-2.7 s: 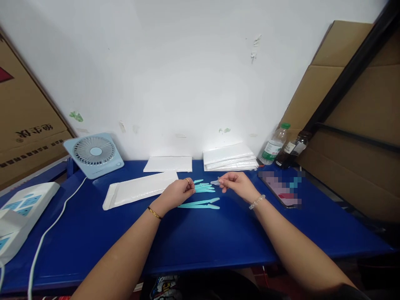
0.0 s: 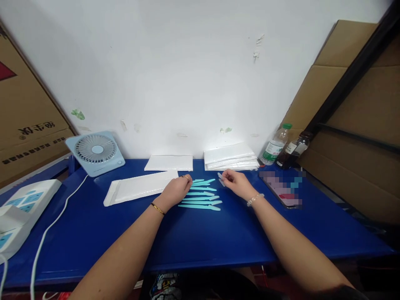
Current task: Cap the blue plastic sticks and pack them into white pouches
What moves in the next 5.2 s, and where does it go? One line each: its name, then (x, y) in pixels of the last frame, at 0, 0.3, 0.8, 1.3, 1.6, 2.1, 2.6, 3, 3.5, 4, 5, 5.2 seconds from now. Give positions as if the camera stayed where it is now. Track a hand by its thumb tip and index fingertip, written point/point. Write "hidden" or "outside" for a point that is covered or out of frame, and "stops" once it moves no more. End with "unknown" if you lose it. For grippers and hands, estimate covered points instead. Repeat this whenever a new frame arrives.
left hand: (191, 182)/(190, 187) (194, 179)/(191, 186) (194, 180)/(191, 186) (196, 187)/(195, 190) (191, 189)/(191, 189) (191, 184)/(189, 187) (193, 186)/(192, 187) (195, 189)/(194, 191) (190, 186)/(188, 187) (192, 178)/(191, 182) (197, 182)/(197, 186) (192, 181)/(193, 177)
right hand: (223, 180)/(222, 181) (224, 176)/(222, 175) (223, 178)/(221, 176) (222, 183)/(220, 182) (222, 182)/(223, 184) (222, 183)/(220, 184) (219, 185)/(216, 185) (218, 184)/(215, 177) (224, 176)/(225, 178) (221, 177)/(221, 178) (216, 178)/(212, 176) (230, 173)/(227, 172)

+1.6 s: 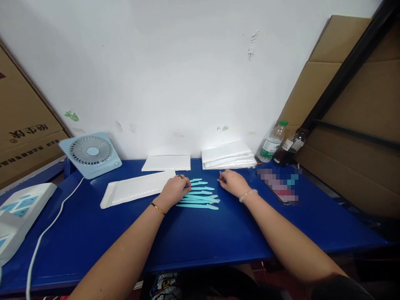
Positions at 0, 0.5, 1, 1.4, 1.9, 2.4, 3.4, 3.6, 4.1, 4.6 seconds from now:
left hand: (189, 188)/(189, 189) (188, 184)/(187, 187) (191, 186)/(190, 187) (193, 188)/(192, 191) (188, 186)/(186, 186) (190, 177)/(189, 181) (195, 182)/(195, 186) (190, 180)/(191, 177) (188, 187)/(188, 192) (192, 185)/(191, 187)
right hand: (220, 181)/(221, 182) (219, 182)/(218, 183) (217, 183)/(214, 183) (216, 183)/(213, 176) (222, 174)/(223, 176) (219, 176)/(219, 177) (214, 177)/(209, 175) (227, 172)/(225, 171) (228, 178)/(226, 179) (220, 177)/(221, 172)

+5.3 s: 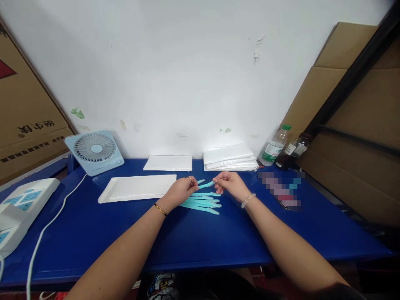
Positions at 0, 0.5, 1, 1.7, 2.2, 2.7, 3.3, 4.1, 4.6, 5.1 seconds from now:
white padded pouch: (138, 188) (138, 188) (138, 188) (138, 188) (138, 188) (137, 188) (145, 166) (175, 165) (180, 162) (185, 156)
bunch of blue plastic sticks: (201, 199) (203, 198) (203, 197) (207, 196) (208, 181) (235, 174) (241, 175) (206, 160) (189, 140) hidden
left hand: (199, 187)/(196, 189) (201, 195)/(199, 183) (202, 201)/(198, 179) (201, 200)/(201, 196) (210, 193)/(208, 171) (174, 201)/(172, 164) (134, 148)/(147, 149) (168, 166)/(174, 165) (173, 166)/(186, 170) (176, 171)/(187, 173)
right hand: (214, 179)/(216, 182) (212, 184)/(213, 187) (211, 186)/(211, 189) (209, 201)/(205, 194) (209, 186)/(205, 167) (224, 168)/(221, 167) (231, 165)/(226, 175) (185, 158)/(186, 163) (177, 140)/(181, 142) (190, 129)/(198, 136)

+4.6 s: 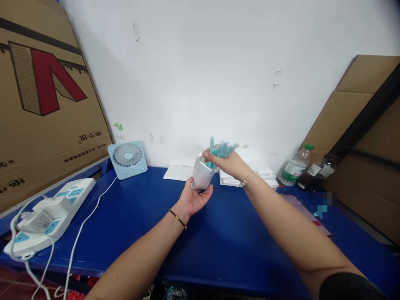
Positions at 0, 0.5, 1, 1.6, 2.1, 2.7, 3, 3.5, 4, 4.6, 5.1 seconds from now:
white padded pouch: (202, 173) (211, 168) (215, 169) (243, 167) stops
white padded pouch: (180, 172) (180, 172) (180, 172) (180, 172) (181, 174) (187, 180) (192, 182) (164, 166) (146, 187) (150, 202) (150, 202)
bunch of blue plastic sticks: hidden hidden hidden hidden hidden hidden (221, 206) (210, 203) (205, 203) (219, 204) (220, 212)
left hand: (194, 177)/(205, 181) (195, 181)/(206, 184) (205, 181)/(205, 183) (188, 179)/(189, 182) (187, 176)/(189, 179) (191, 169)/(185, 162) (194, 172)/(188, 161) (173, 171)/(175, 148) (174, 190)/(171, 169) (208, 201)/(210, 193) (216, 207)/(214, 211)
right hand: (205, 154)/(206, 155) (216, 145)/(222, 151) (229, 161)/(226, 146) (256, 160)/(262, 158) (203, 179)/(202, 179) (230, 209)/(223, 190) (212, 218)/(210, 190) (214, 212)/(210, 198) (218, 204)/(216, 190) (234, 199)/(233, 196) (234, 209)/(234, 209)

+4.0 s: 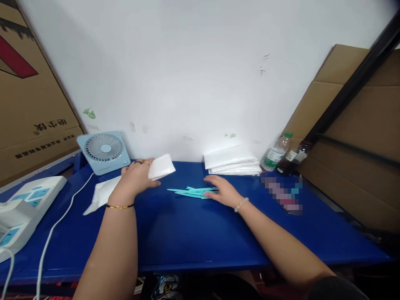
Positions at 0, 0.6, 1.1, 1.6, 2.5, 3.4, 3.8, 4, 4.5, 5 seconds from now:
white padded pouch: (128, 182) (136, 197) stops
bunch of blue plastic sticks: (194, 193) (211, 194) (216, 199) stops
left hand: (161, 182)/(157, 161) (197, 191)/(199, 183) (205, 196)/(203, 200) (196, 184)/(195, 187) (207, 181)/(208, 192) (203, 191)/(200, 194) (197, 184)/(197, 183) (205, 196)/(202, 193) (199, 188)/(197, 184) (207, 193)/(204, 194)
right hand: (207, 193)/(204, 180) (222, 186)/(221, 185) (222, 196)/(222, 196) (226, 190)/(223, 187) (221, 187)/(222, 186) (219, 195)/(220, 193) (230, 187)/(231, 186) (219, 201)/(220, 197) (230, 188)/(232, 186) (211, 194)/(214, 195)

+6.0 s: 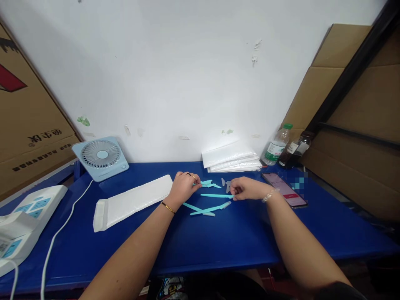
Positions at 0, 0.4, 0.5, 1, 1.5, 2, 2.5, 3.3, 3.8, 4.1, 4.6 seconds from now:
blue plastic stick: hidden hidden hidden (200, 210) (200, 210) (199, 210) (207, 192) (204, 183) stops
small clear plastic cap: hidden hidden hidden hidden hidden hidden hidden hidden (222, 188) (223, 180) (216, 179)
left hand: (202, 185)/(198, 185) (206, 184)/(207, 180) (207, 186)/(205, 189) (209, 199)/(204, 198) (205, 191)/(200, 191) (196, 209)/(197, 199) (205, 195)/(202, 198) (201, 184)/(197, 192) (201, 186)/(196, 194) (202, 186)/(199, 193) (202, 186)/(202, 192)
right hand: (235, 199)/(235, 197) (228, 188)/(229, 189) (226, 188)/(226, 188) (228, 211)/(227, 203) (231, 194)/(232, 191) (228, 189)/(229, 188) (217, 195)/(221, 199) (229, 190)/(226, 190) (223, 192)/(223, 191) (223, 181)/(224, 181) (222, 181)/(219, 181)

